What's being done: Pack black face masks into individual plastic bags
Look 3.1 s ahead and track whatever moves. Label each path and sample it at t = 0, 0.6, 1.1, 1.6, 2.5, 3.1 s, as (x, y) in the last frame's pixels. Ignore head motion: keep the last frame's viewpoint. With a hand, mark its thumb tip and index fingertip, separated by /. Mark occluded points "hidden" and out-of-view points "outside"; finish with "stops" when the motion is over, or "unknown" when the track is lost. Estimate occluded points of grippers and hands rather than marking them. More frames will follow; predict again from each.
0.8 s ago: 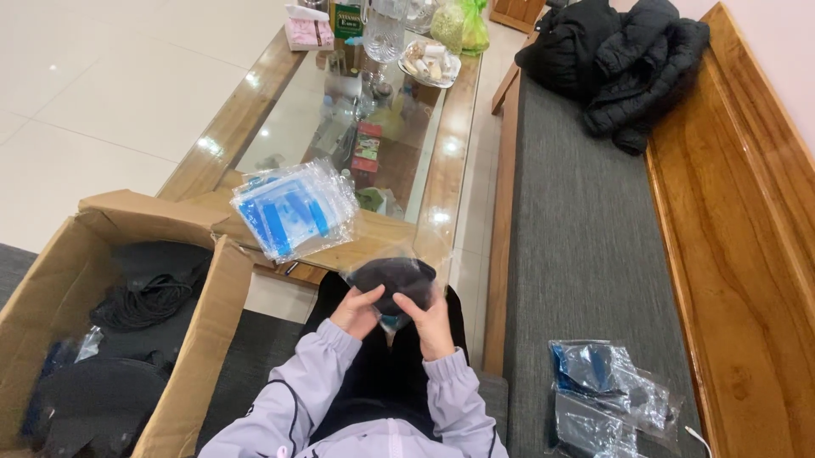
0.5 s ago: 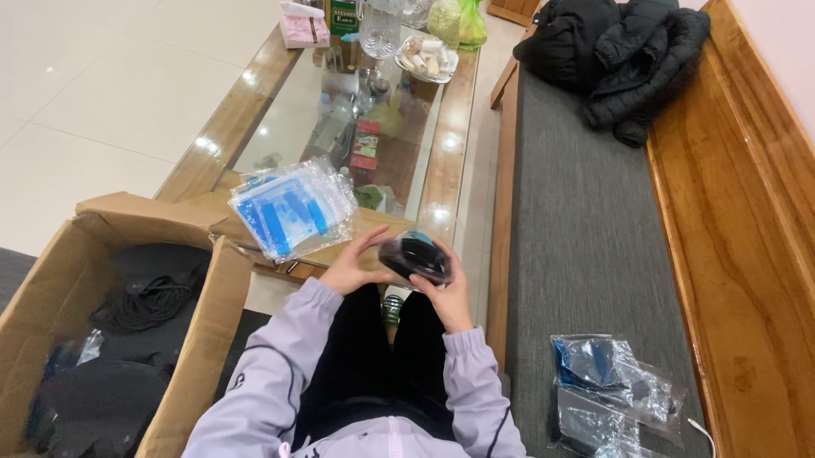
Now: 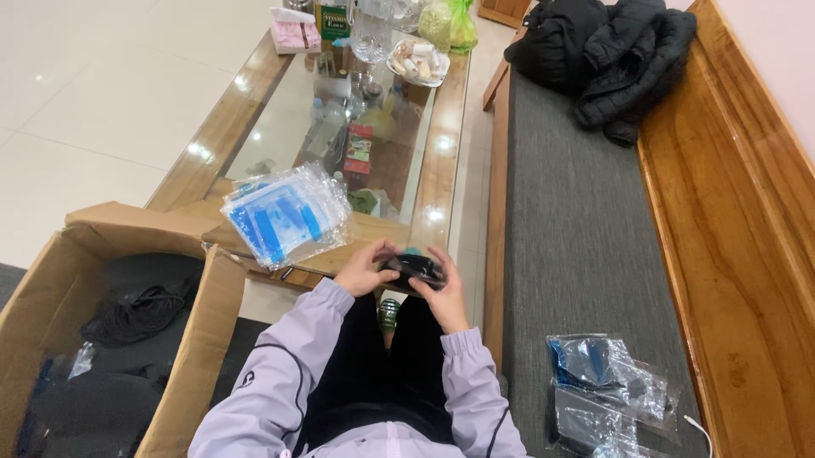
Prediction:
black face mask in clear plastic bag: (413, 268) (413, 267) (427, 269) (548, 377) outside outside
left hand: (400, 277)/(401, 251) (403, 281)/(407, 249) (400, 281)/(386, 241) (366, 309)/(367, 294) (365, 308)/(369, 299) (357, 326)/(364, 311)
right hand: (409, 281)/(433, 244) (408, 287)/(430, 250) (428, 279)/(443, 265) (546, 377)/(562, 384) outside (487, 349)/(490, 337)

